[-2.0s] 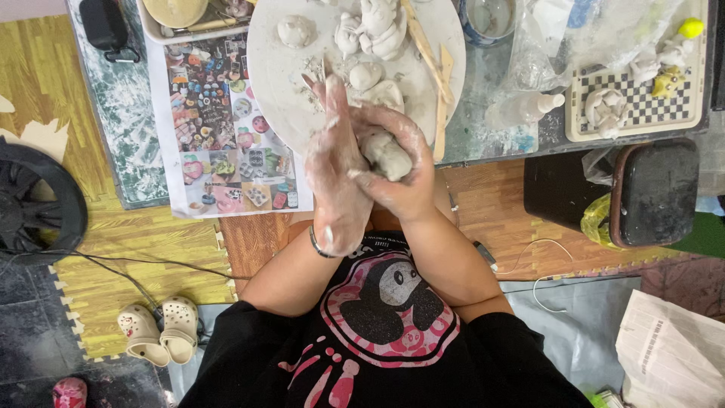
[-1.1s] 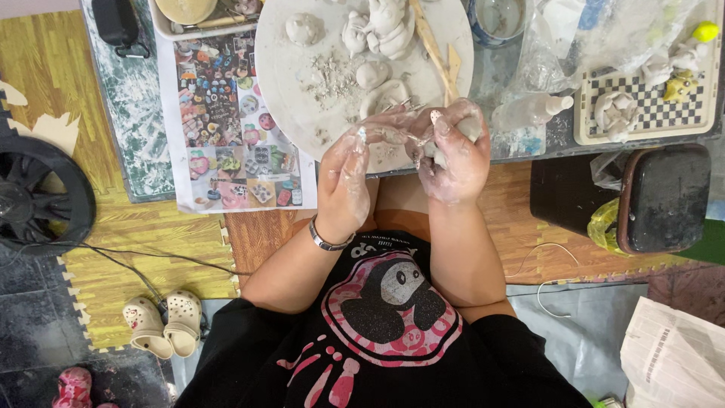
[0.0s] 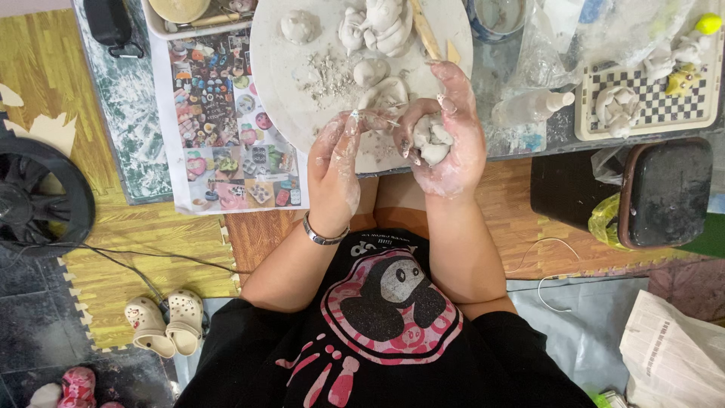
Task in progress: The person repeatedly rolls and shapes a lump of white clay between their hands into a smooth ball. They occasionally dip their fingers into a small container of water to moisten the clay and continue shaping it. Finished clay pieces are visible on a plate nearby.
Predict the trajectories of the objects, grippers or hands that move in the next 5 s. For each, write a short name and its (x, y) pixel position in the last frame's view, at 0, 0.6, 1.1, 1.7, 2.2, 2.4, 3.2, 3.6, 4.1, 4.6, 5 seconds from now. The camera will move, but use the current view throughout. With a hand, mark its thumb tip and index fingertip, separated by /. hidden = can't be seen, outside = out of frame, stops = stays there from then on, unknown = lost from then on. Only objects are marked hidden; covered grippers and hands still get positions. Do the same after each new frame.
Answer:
lump of white clay: (432, 138) (379, 159) (364, 200) (392, 169) (379, 180) (386, 185) (406, 160) (375, 175) (335, 213) (456, 147) (425, 147)
left hand: (353, 128)/(374, 119) (357, 143)/(352, 68) (356, 181)/(364, 137) (342, 140)/(394, 100) (376, 157)/(355, 102) (351, 136)/(384, 112) (387, 149)/(391, 74) (311, 152)/(376, 94) (248, 180)/(283, 80) (293, 145)/(351, 81) (292, 156)/(339, 99)
right hand: (453, 108)/(436, 71) (376, 204)/(432, 107) (366, 269)/(393, 159) (463, 157)/(465, 81) (388, 174)/(391, 89) (396, 188)/(410, 97) (437, 147)/(477, 68) (376, 171)/(360, 111) (313, 252)/(329, 198) (435, 134)/(448, 137) (436, 116)/(420, 123)

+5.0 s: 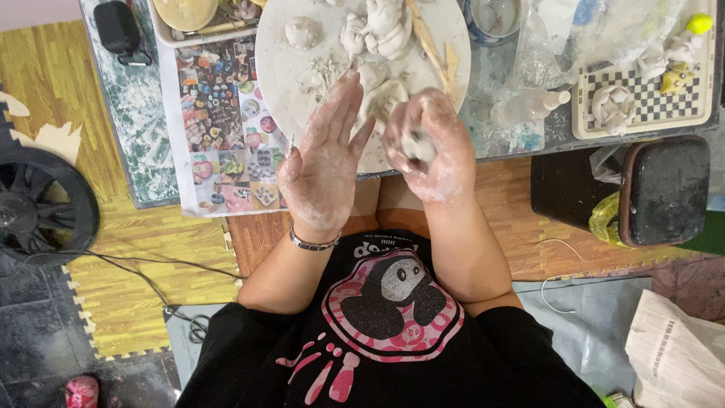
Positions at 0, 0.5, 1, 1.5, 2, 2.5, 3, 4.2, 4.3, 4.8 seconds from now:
lump of white clay: (419, 145) (434, 126) (437, 140) (399, 139) (400, 158) (404, 159) (399, 172) (399, 156) stops
left hand: (290, 156)/(335, 101) (291, 149)/(330, 108) (294, 144)/(335, 104) (347, 145)/(352, 108) (402, 189)/(389, 120) (404, 180)/(394, 127) (392, 191)/(391, 144) (347, 137)/(379, 133) (347, 140)/(377, 128) (368, 152)/(383, 129)
right hand: (429, 114)/(414, 122) (426, 133)/(429, 94) (419, 137)/(425, 123) (438, 108)/(393, 115) (424, 121)/(389, 96) (428, 117)/(392, 86) (426, 132)/(382, 119) (384, 159)/(371, 122) (389, 156)/(377, 120) (391, 150)/(382, 119)

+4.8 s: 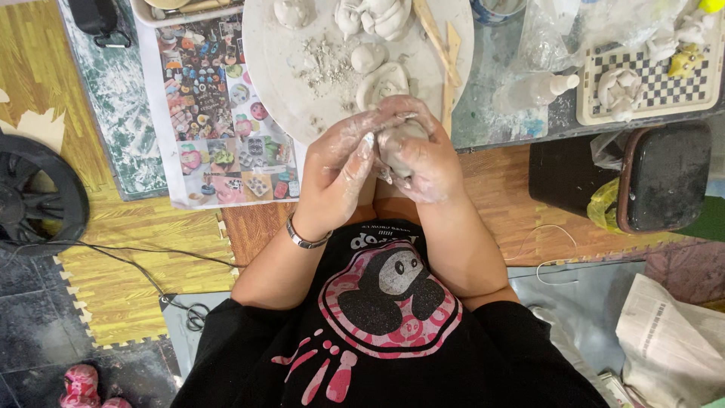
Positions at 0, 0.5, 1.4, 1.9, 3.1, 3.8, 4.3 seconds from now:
lump of white clay: (400, 146) (382, 152) (386, 156) (411, 178) (411, 164) (379, 171) (439, 160)
left hand: (368, 145)/(384, 120) (357, 124)/(377, 120) (357, 138)/(384, 121) (398, 168)/(414, 126) (403, 177)/(401, 97) (340, 143)/(386, 131) (356, 157)/(405, 156)
right hand: (393, 143)/(383, 109) (431, 119)/(370, 104) (413, 135)/(393, 95) (454, 169)/(441, 102) (433, 151)/(420, 134) (346, 200)/(358, 138) (453, 133)/(456, 142)

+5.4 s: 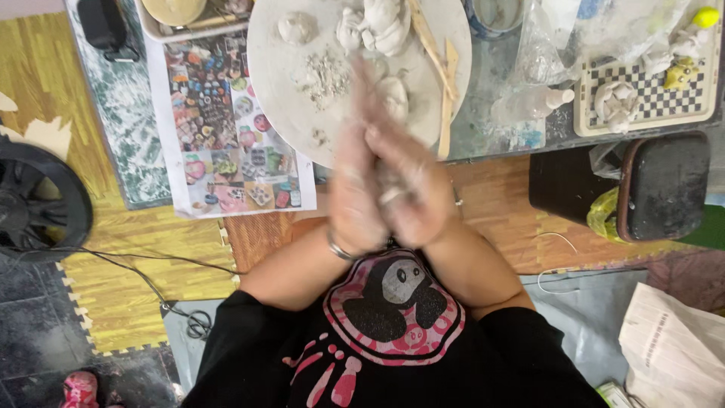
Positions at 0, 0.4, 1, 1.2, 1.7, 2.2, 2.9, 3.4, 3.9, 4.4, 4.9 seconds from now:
lump of white clay: (389, 188) (369, 225) (405, 194) (374, 209) (428, 202) (419, 229) (353, 228) (435, 201) (394, 182) (453, 183) (464, 169)
left hand: (393, 218)/(386, 133) (341, 243)/(330, 111) (398, 238)/(374, 94) (346, 228)/(341, 85) (432, 269)/(396, 146) (386, 289)/(406, 157) (355, 262)/(348, 146) (438, 219)/(435, 156) (374, 151)/(394, 177) (350, 128)/(391, 158) (377, 151)/(418, 172)
right hand: (417, 190)/(406, 118) (370, 291)/(414, 174) (398, 200)/(435, 74) (380, 253)/(403, 123) (454, 142)/(443, 73) (424, 311)/(471, 196) (353, 273)/(374, 192) (546, 190)/(612, 108) (368, 230)/(384, 119) (417, 197)/(428, 158) (435, 173)/(453, 144)

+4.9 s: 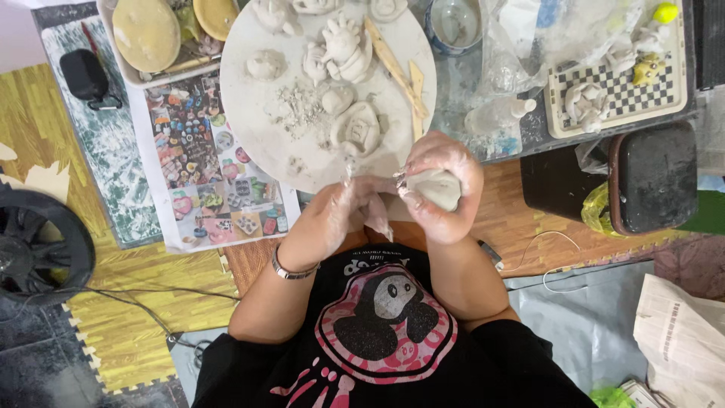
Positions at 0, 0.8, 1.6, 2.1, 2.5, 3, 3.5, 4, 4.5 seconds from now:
lump of white clay: (434, 189) (391, 216) (357, 207) (376, 188) (401, 171) (434, 161) (446, 164) (400, 206) (376, 215)
left hand: (349, 178)/(396, 191) (362, 205)/(377, 177) (357, 232)/(342, 174) (382, 206)/(378, 178) (380, 223)/(367, 160) (369, 224)/(350, 172) (390, 233)/(381, 179) (329, 204)/(300, 130) (337, 187)/(358, 144)
right hand: (406, 194)/(420, 166) (364, 215)/(380, 195) (381, 194)/(337, 168) (394, 219)/(362, 135) (372, 188)/(394, 132) (415, 145)/(419, 150) (456, 132)/(449, 141) (406, 176)/(395, 173) (370, 207)/(358, 169)

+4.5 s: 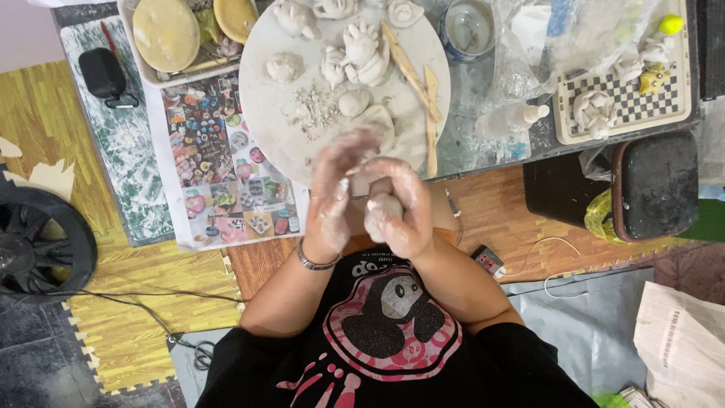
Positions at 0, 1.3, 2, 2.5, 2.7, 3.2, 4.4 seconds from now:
lump of white clay: (383, 215) (376, 174) (416, 187) (365, 205) (387, 207) (347, 234) (325, 234)
left hand: (346, 186)/(365, 145) (307, 238)/(347, 138) (332, 229)/(336, 153) (366, 215)/(337, 150) (369, 224)/(348, 150) (321, 222)/(305, 127) (272, 210)/(278, 110)
right hand: (377, 207)/(365, 170) (348, 195)/(372, 133) (397, 184)/(412, 159) (365, 207)/(370, 137) (383, 224)/(394, 139) (359, 329)/(400, 182) (327, 349)/(356, 248)

